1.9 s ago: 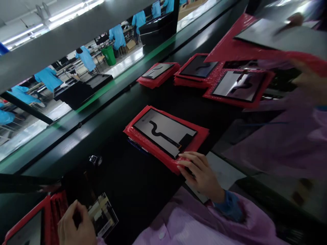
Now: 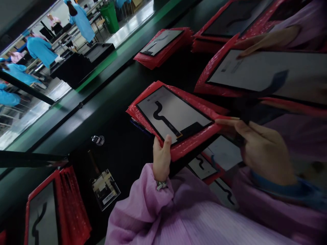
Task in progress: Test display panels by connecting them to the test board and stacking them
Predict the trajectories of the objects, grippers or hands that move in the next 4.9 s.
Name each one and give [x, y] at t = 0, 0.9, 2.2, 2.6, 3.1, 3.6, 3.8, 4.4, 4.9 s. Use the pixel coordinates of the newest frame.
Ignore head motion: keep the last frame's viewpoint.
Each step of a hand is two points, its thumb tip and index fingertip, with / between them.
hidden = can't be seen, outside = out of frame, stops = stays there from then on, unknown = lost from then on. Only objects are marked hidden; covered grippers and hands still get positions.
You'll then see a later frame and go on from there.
display panel with black flex cable: [174, 116] [140, 162] [141, 160] stops
red bubble wrap sleeve: [176, 121] [142, 167] [143, 165] stops
loose curved black flex cable: [248, 110] [204, 123] hidden [139, 138] [118, 126] hidden hidden hidden hidden
left hand: [169, 134]/[167, 134] [136, 184]/[131, 179] [142, 192]/[141, 177] [144, 181]/[142, 168] [155, 192]/[146, 169] [151, 191]/[141, 172] [150, 197]/[134, 177] [124, 181]/[118, 171] [98, 164]/[89, 158]
right hand: [232, 120]/[216, 122] [205, 139]/[203, 140] unknown

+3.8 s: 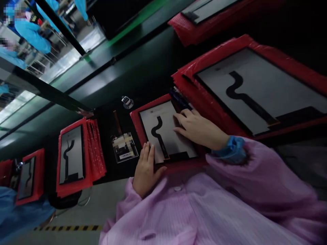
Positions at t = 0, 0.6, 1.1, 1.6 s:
display panel with black flex cable: [166, 133] [166, 133] [166, 133] [159, 131]
left hand: [164, 165]/[153, 144] [143, 143]/[138, 134] [119, 122]/[111, 115] [115, 116]/[121, 121]
right hand: [173, 126]/[174, 117] [160, 121]/[164, 116] [150, 135]/[148, 118] [144, 126]/[147, 108]

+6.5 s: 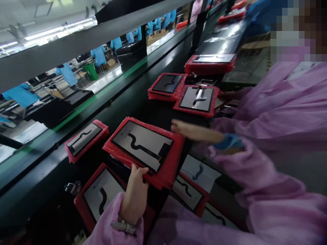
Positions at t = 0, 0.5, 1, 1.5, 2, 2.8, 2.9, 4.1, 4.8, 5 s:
display panel with black flex cable: [105, 195] [105, 195] [105, 195] [105, 195] [105, 195] [103, 219] [105, 217] [105, 215] [109, 212] [110, 212]
orange test board ribbon cable: hidden [64, 229] [64, 229] [64, 229] [64, 229] [53, 232] [54, 229] [93, 232] stops
left hand: [146, 167]/[143, 166] [128, 240]/[136, 199] outside outside/[114, 237] outside/[91, 237] [62, 223]/[64, 214] [59, 225]/[67, 215] [97, 224]/[101, 229] stops
right hand: [167, 128]/[167, 126] [167, 181]/[158, 170] [160, 213]/[147, 212] [126, 198]/[121, 183] [104, 208]/[103, 195] [102, 209]/[101, 182] [100, 200]/[100, 188] [102, 222]/[107, 224] stops

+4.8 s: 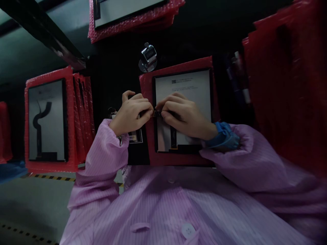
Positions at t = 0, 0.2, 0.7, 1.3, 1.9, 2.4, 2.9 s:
left hand: [150, 111]/[149, 117] [151, 110]/[149, 117] [155, 110]/[149, 116] [159, 108]/[152, 113] [137, 105]/[134, 102] [142, 141]/[139, 128] [165, 149]/[157, 130]
right hand: [161, 113]/[163, 119] [161, 112]/[162, 118] [160, 112]/[162, 117] [160, 111]/[161, 116] [168, 107]/[159, 106] [215, 140]/[212, 127] [205, 137]/[205, 125]

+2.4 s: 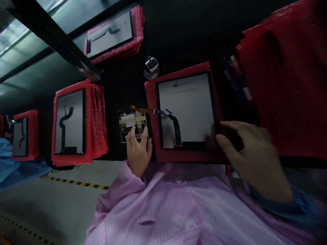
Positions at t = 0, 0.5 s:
left hand: [149, 139]/[146, 128] [171, 145]/[163, 128]
right hand: [219, 135]/[217, 124] [210, 133]/[211, 124]

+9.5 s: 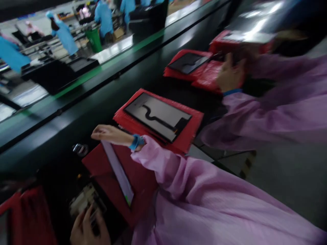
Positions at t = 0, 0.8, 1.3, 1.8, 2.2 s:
display panel with black flex cable: [118, 170] [122, 166] [126, 163] [129, 151] [127, 165]
left hand: [98, 212]/[92, 203] [120, 214]/[107, 205] [122, 214]/[106, 203] [132, 211]/[122, 193] [102, 207]/[104, 201]
right hand: [90, 136]/[93, 137] [104, 141]/[117, 152] [111, 136]/[128, 146] [132, 149]/[124, 142] [125, 152]/[124, 147]

